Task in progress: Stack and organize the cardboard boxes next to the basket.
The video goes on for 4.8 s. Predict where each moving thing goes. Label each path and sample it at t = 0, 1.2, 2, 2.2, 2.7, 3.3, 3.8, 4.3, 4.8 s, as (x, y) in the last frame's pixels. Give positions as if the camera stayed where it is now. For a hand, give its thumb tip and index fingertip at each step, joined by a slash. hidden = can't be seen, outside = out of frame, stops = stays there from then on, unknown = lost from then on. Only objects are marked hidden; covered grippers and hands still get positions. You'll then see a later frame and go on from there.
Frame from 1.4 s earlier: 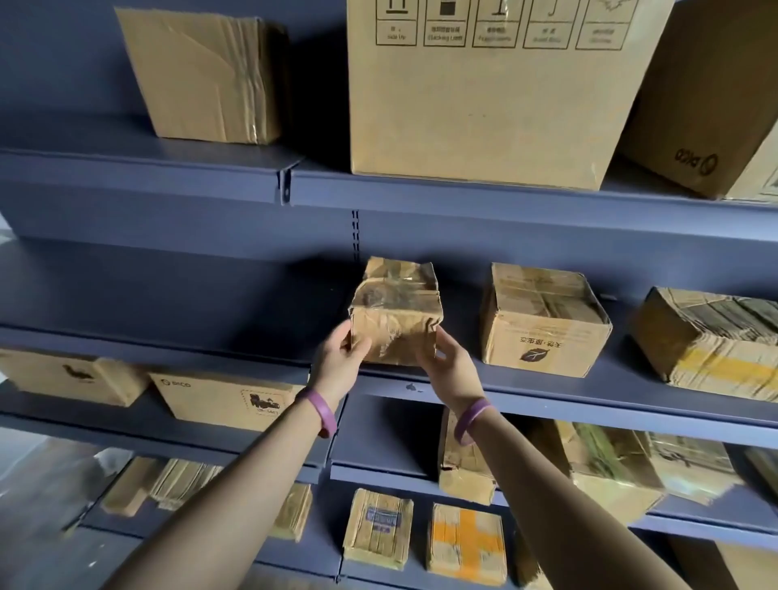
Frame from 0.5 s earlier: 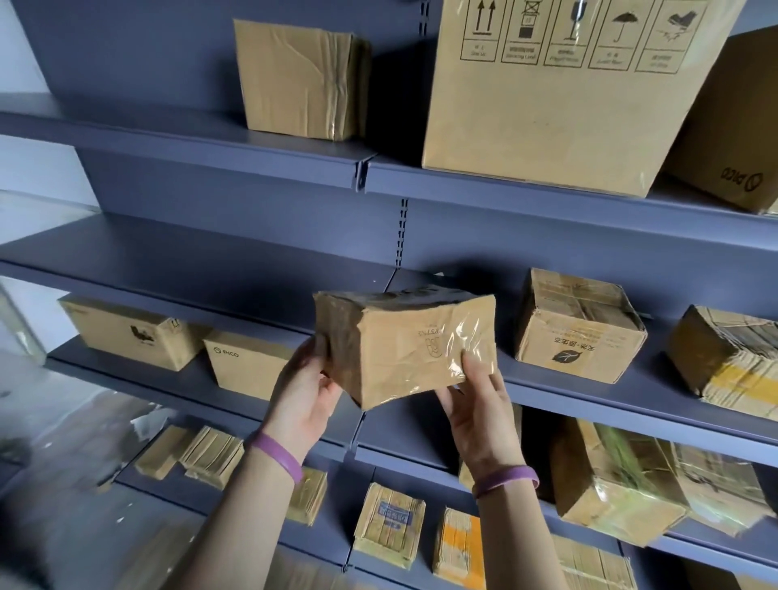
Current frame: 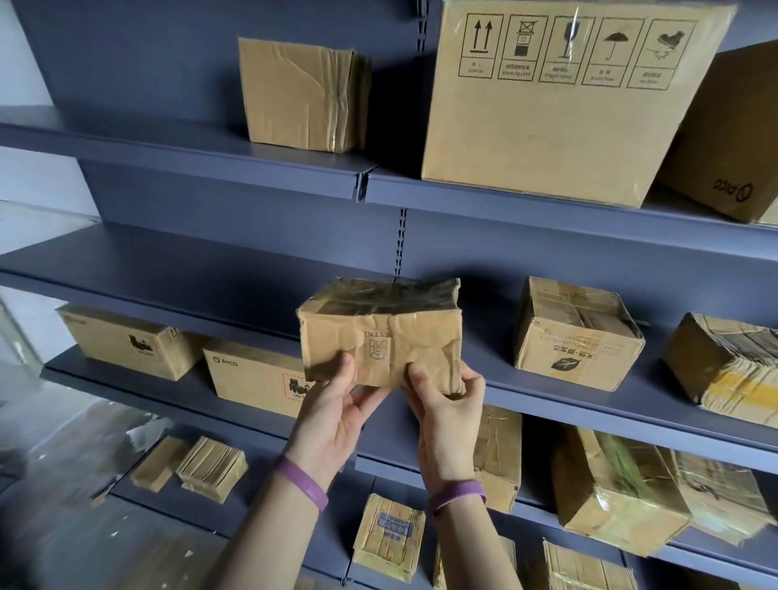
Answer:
crumpled cardboard box with clear tape: (382, 336) (379, 341) (374, 343) (356, 341) (362, 350) (383, 353) (380, 361) (382, 349) (384, 353)
left hand: (353, 354)/(368, 343) (353, 359)/(357, 340) (321, 345)/(333, 334) (305, 341)/(315, 334) (316, 347)/(313, 344) (321, 320)/(323, 343) (349, 354)/(322, 346) (331, 352)/(318, 325) (323, 332)/(313, 347)
right hand: (412, 363)/(439, 362) (446, 349)/(438, 349) (420, 344)/(436, 357) (457, 350)/(429, 361) (452, 344)/(419, 342) (445, 345)/(437, 329) (415, 370)/(442, 368) (418, 368)/(435, 347) (418, 368)/(445, 368)

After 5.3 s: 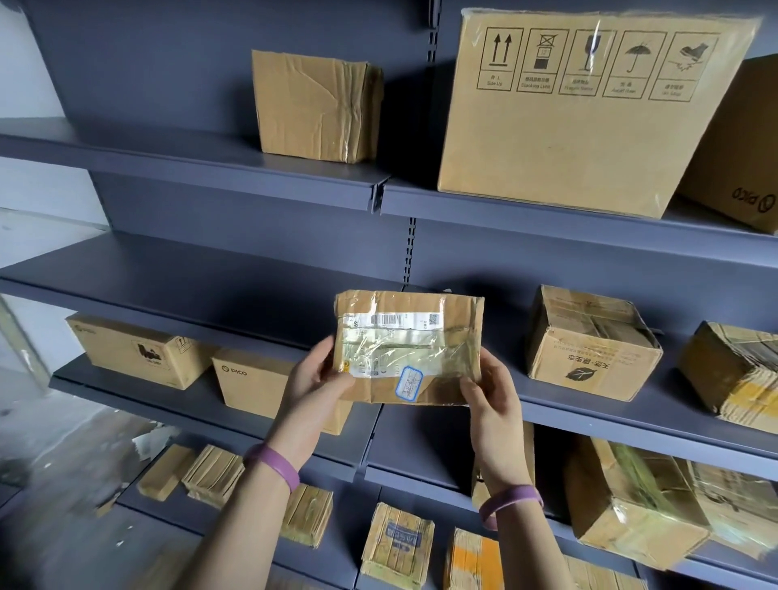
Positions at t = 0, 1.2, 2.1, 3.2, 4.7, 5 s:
crumpled cardboard box with clear tape: (407, 348) outside hidden hidden outside outside
left hand: (355, 374)/(360, 345) outside unknown

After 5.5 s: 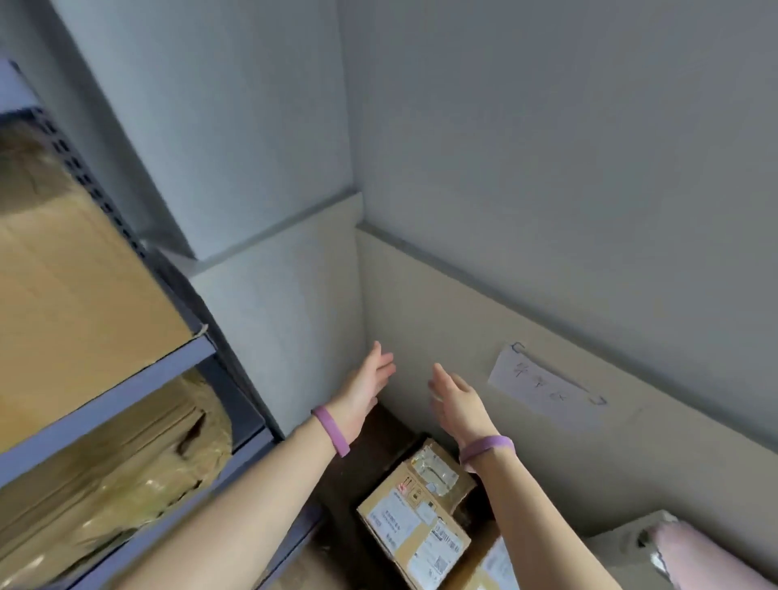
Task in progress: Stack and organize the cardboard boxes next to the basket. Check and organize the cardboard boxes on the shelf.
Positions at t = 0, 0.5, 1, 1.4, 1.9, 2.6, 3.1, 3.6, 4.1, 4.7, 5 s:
left hand: (376, 344)/(391, 352) outside unknown
right hand: (431, 364)/(431, 369) outside unknown

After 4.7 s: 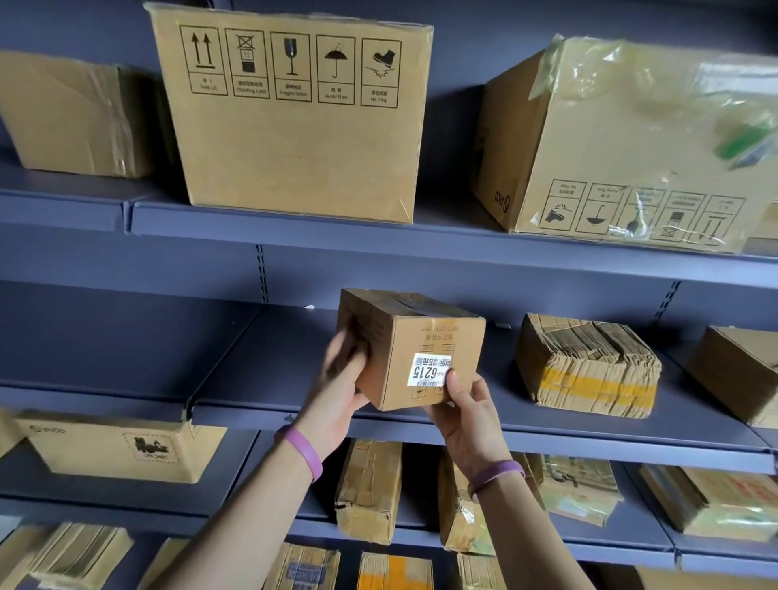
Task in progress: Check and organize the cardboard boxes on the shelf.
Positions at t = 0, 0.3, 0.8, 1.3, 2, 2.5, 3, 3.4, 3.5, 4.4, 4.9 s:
cardboard box with leaf logo: (408, 348) (411, 346) (401, 350) (415, 347) (404, 357) (416, 341) (397, 344) (395, 347) (400, 347) (395, 339) (392, 348)
left hand: (371, 342)/(362, 318) (398, 356)/(376, 332) (349, 340)/(371, 334) (362, 349)/(359, 327) (355, 339)/(374, 335) (385, 339)/(362, 315) (365, 348)/(373, 331) (337, 338)/(356, 337) (342, 342)/(342, 333) (360, 357)/(351, 326) (344, 294)/(363, 320)
right hand: (445, 377)/(442, 369) (442, 379)/(445, 371) (463, 356)/(475, 355) (460, 372)/(449, 354) (465, 356)/(440, 355) (449, 366)/(447, 361) (454, 352)/(440, 358) (448, 364)/(435, 361) (444, 371)/(440, 362) (457, 337)/(441, 358) (428, 369)/(442, 333)

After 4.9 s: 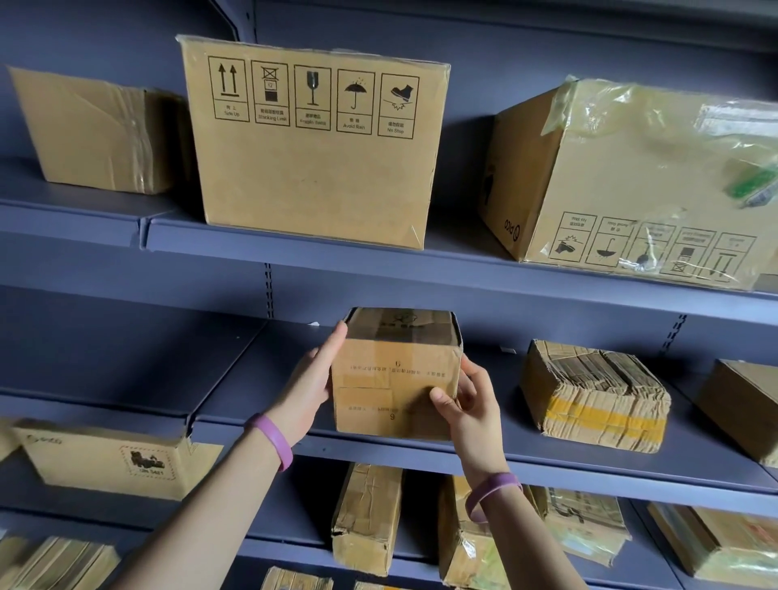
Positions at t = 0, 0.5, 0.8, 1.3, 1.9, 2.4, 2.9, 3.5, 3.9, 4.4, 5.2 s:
cardboard box with leaf logo: (397, 372) (407, 372) (406, 374) (403, 358) (398, 359) (405, 350) (415, 358) (424, 369) stops
creased cardboard box with yellow tape: (596, 395) (596, 395) (596, 395) (596, 395) (596, 395) (596, 395) (596, 395) (596, 395) (596, 395) (608, 391) (629, 388)
left hand: (352, 317)/(370, 343) (378, 382)/(364, 345) (390, 357)/(365, 359) (361, 378)/(352, 352) (355, 393)/(352, 335) (359, 337)/(355, 340) (377, 372)/(371, 363) (392, 371)/(382, 355) (490, 344)/(484, 311) (593, 406)/(563, 350) (622, 413)/(568, 379)
right hand: (433, 395)/(448, 358) (447, 376)/(455, 358) (431, 401)/(460, 356) (440, 376)/(460, 350) (460, 357)/(453, 361) (441, 368)/(456, 338) (453, 389)/(464, 364) (456, 401)/(478, 375) (521, 369)/(539, 344) (643, 389)/(666, 369) (700, 397)/(683, 381)

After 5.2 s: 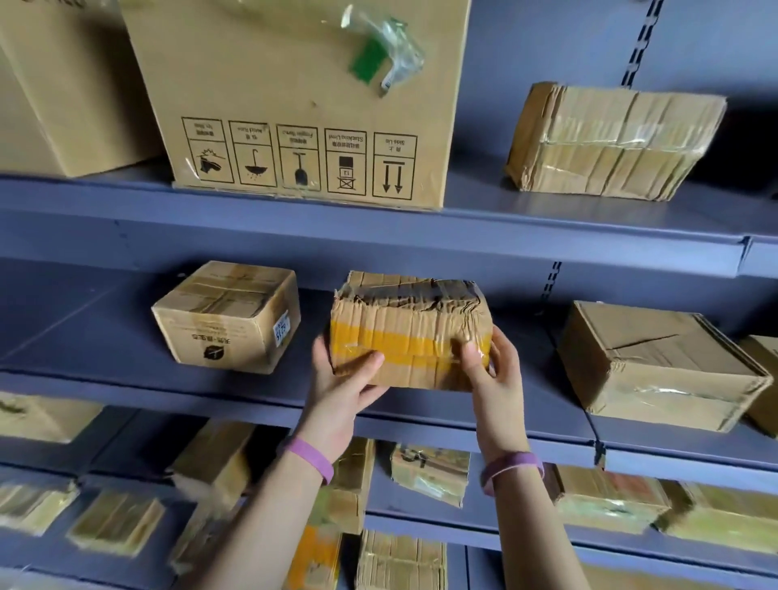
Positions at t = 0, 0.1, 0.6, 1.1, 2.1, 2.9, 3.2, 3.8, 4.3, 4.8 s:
creased cardboard box with yellow tape: (411, 332) (405, 336) (411, 357) (409, 351) (408, 352) (380, 363) (389, 356) (355, 350) (383, 358) (383, 351)
left hand: (381, 358)/(348, 323) (370, 361)/(348, 327) (357, 369)/(350, 341) (393, 391)/(375, 344) (307, 342)/(346, 327) (291, 347)/(317, 337) (322, 354)/(310, 328) (336, 363)/(327, 327) (288, 345)/(311, 338) (319, 335)/(317, 324)
right hand: (464, 340)/(479, 323) (502, 344)/(479, 331) (496, 356)/(461, 349) (455, 378)/(444, 368) (443, 375)/(458, 366) (466, 371)/(433, 363) (435, 407)/(436, 375) (433, 372)/(421, 368) (449, 373)/(446, 357) (421, 388)/(453, 341)

